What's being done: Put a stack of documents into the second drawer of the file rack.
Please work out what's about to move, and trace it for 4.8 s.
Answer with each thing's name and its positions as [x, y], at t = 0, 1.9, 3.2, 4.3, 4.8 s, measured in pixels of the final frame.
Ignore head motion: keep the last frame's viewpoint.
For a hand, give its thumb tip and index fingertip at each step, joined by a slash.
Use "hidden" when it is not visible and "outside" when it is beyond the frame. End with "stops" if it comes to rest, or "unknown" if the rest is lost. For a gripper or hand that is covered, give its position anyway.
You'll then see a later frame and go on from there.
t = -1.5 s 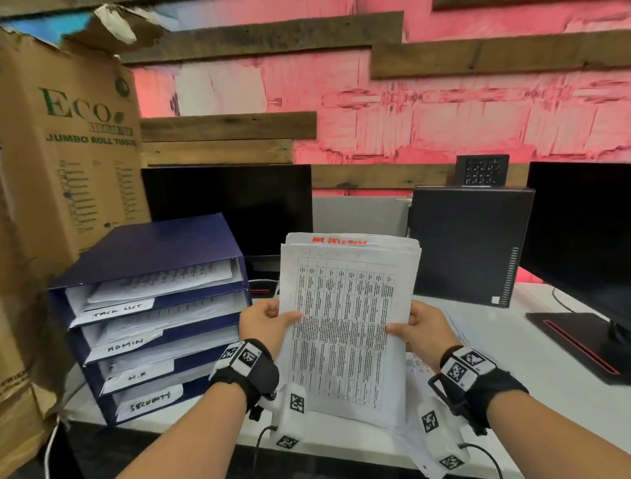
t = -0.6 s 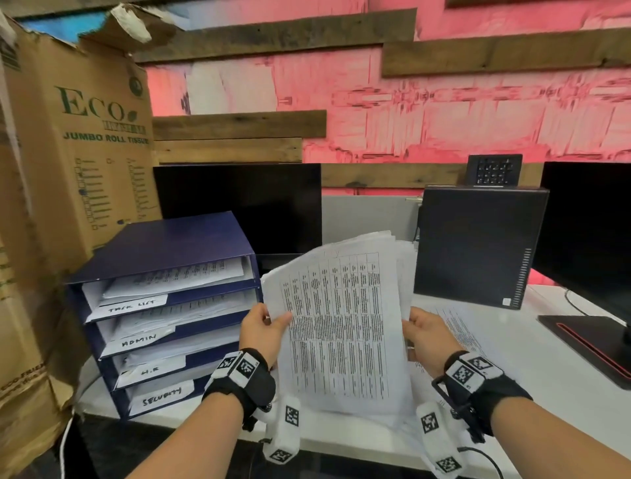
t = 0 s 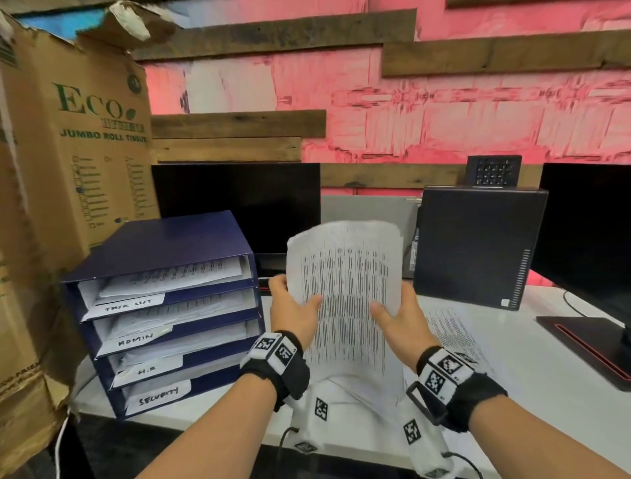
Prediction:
paper stack marked Security in red: [345, 308] [201, 426] [205, 369] hidden hidden
paper stack marked Security in black: hidden [374, 350] [374, 350] [368, 345] [367, 324]
left hand: [316, 294]/[294, 277] [123, 439]/[119, 426] [153, 399]/[160, 389] [326, 346]/[307, 346] [320, 337]/[319, 333]
right hand: [374, 303]/[385, 281] [255, 409]/[256, 405] [245, 379]/[243, 367] [410, 376]/[396, 368] [407, 361]/[418, 349]

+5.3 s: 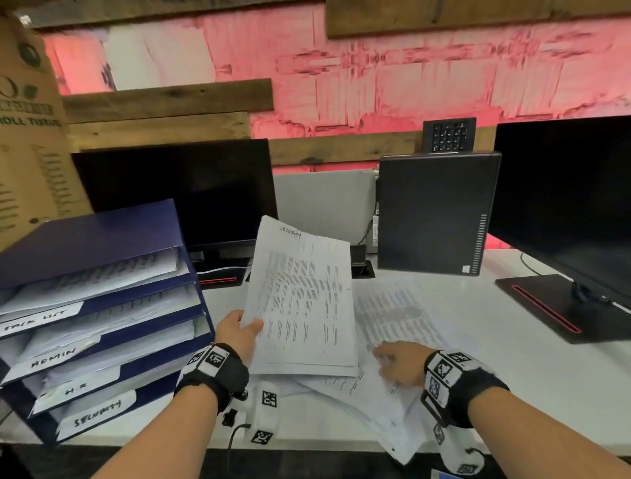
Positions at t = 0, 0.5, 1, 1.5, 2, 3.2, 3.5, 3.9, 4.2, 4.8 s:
paper stack marked Security in black: [304, 301] [318, 333] [314, 327] [262, 313] [204, 317] [224, 306] [267, 253] [296, 302] [233, 353] [129, 471]
left hand: [258, 318]/[255, 314] [270, 346]/[268, 344] [255, 340]/[254, 335] [183, 345]/[195, 336] [118, 359]/[131, 353] [163, 338]/[177, 329] [217, 302]/[212, 286] [245, 337]/[244, 317] [182, 379]/[190, 364] outside
right hand: [383, 368]/[375, 349] [391, 357]/[427, 329] [400, 335]/[404, 325] [373, 279]/[374, 272] [335, 287]/[336, 280] [298, 292]/[285, 296] [327, 281]/[322, 264] [346, 332]/[346, 313] [302, 350]/[289, 332] [214, 434]/[214, 424]

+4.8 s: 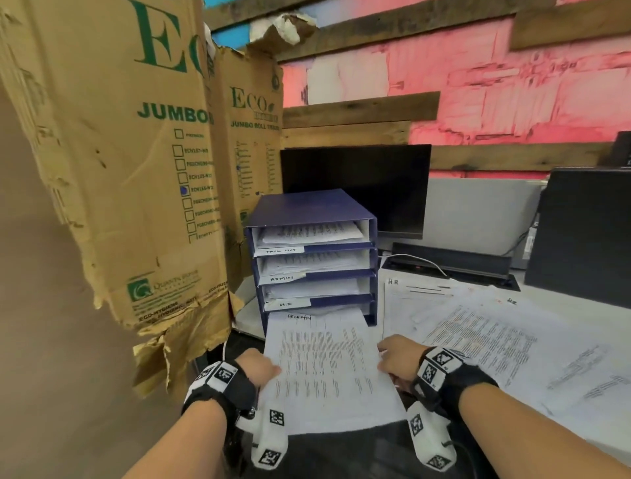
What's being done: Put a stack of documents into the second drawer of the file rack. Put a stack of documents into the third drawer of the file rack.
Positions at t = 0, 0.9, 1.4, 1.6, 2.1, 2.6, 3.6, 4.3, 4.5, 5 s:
paper stack marked Security in black: [325, 363] [315, 319] [322, 314] [327, 311] hidden hidden hidden hidden hidden hidden
paper stack marked HR: [488, 341] [488, 341] [488, 341] [488, 341] [487, 335] [500, 341] [485, 274] [503, 266] [500, 269] [494, 281]
left hand: [279, 368]/[267, 368] [280, 329]/[286, 327] [292, 322]/[296, 322] [300, 326]/[306, 325] [396, 323]/[393, 333] [453, 330]/[438, 317] [424, 267]/[420, 266] [423, 260]/[432, 251] [436, 256]/[443, 246] [430, 254]/[428, 243]
right hand: [381, 362]/[377, 358] [354, 313]/[359, 312] [359, 323]/[355, 311] [375, 328]/[371, 321] [498, 355]/[484, 345] [528, 366]/[506, 352] [539, 281]/[547, 267] [570, 267]/[570, 264] [558, 272]/[557, 270] [545, 283]/[549, 279]

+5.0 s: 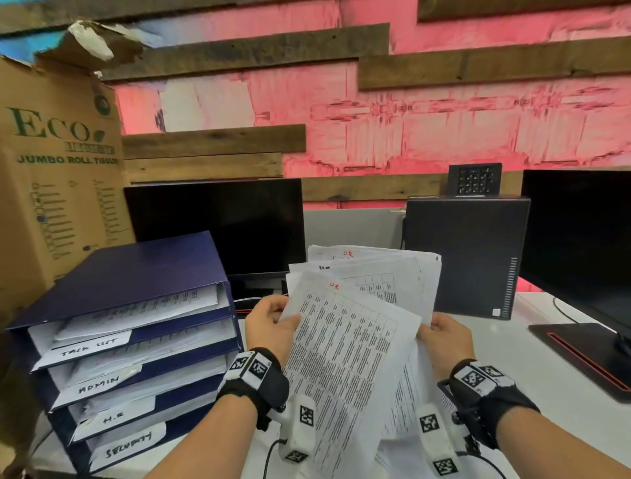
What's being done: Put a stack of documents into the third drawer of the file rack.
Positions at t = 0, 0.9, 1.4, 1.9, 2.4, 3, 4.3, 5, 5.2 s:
paper stack marked HR: [355, 351] [352, 353] [355, 356] [346, 344] [355, 327] [348, 315] [289, 301] [190, 475] outside
left hand: [297, 313]/[292, 301] [292, 314]/[289, 317] [298, 315]/[303, 304] [292, 301]/[283, 295] [311, 318]/[306, 303] [305, 304]/[299, 293] [228, 384]/[234, 355] outside outside
right hand: [411, 325]/[413, 321] [405, 323]/[406, 329] [419, 324]/[414, 319] [392, 313]/[386, 308] [397, 338]/[398, 318] [399, 308]/[396, 289] [350, 362]/[345, 339] [257, 461]/[243, 448] [238, 469]/[236, 459]

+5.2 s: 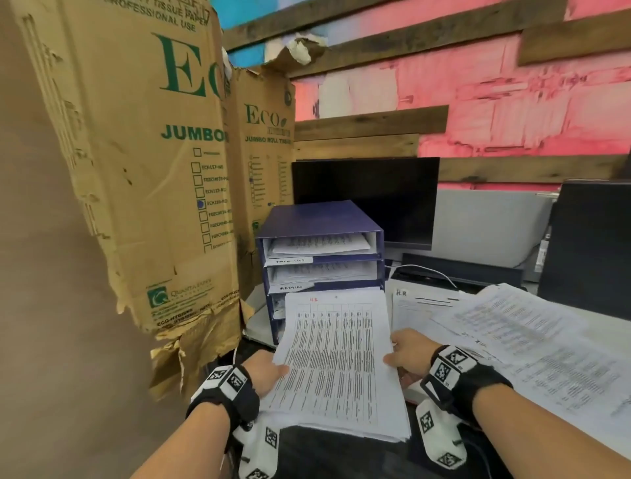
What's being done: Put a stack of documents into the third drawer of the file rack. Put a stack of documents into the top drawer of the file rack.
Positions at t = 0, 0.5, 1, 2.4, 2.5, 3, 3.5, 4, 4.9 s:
paper stack marked HR: [337, 358] [321, 330] [330, 313] [321, 300] stops
paper stack marked Task List: [513, 324] [513, 324] [513, 324] [513, 324] [513, 324] [516, 325] [509, 321] [505, 334] [494, 285]
left hand: [286, 365]/[287, 371] [274, 335]/[269, 340] [303, 302]/[290, 312] [377, 326]/[386, 327] [396, 331]/[404, 334] [479, 341]/[460, 348] [472, 345]/[464, 334] [427, 319]/[430, 321] [428, 298]/[428, 290]
right hand: [385, 361]/[382, 358] [366, 325]/[364, 331] [370, 318]/[372, 315] [481, 341]/[470, 330] [506, 349]/[493, 341] [548, 374]/[528, 366] [521, 365]/[527, 372] [538, 378]/[558, 397] [527, 320]/[531, 309]

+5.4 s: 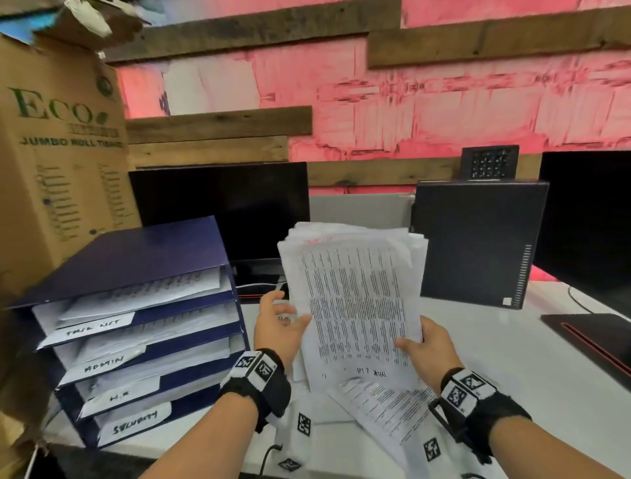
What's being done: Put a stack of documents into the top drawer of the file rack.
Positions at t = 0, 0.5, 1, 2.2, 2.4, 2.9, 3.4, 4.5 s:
paper stack marked Task List: [355, 308] [350, 337] [352, 326] [355, 333] [354, 335] [355, 344] [347, 361] [316, 373]
left hand: [306, 312]/[285, 290] [290, 314]/[291, 307] [299, 300]/[293, 295] [305, 323]/[299, 320] [294, 330]/[294, 325] [305, 328]/[303, 322] [306, 343]/[300, 334] [249, 298]/[257, 298]
right hand: [397, 337]/[394, 322] [406, 337]/[400, 334] [389, 336]/[387, 330] [391, 342]/[388, 335] [390, 343]/[389, 338] [391, 350]/[389, 343] [389, 361]/[387, 357] [337, 282]/[333, 268]

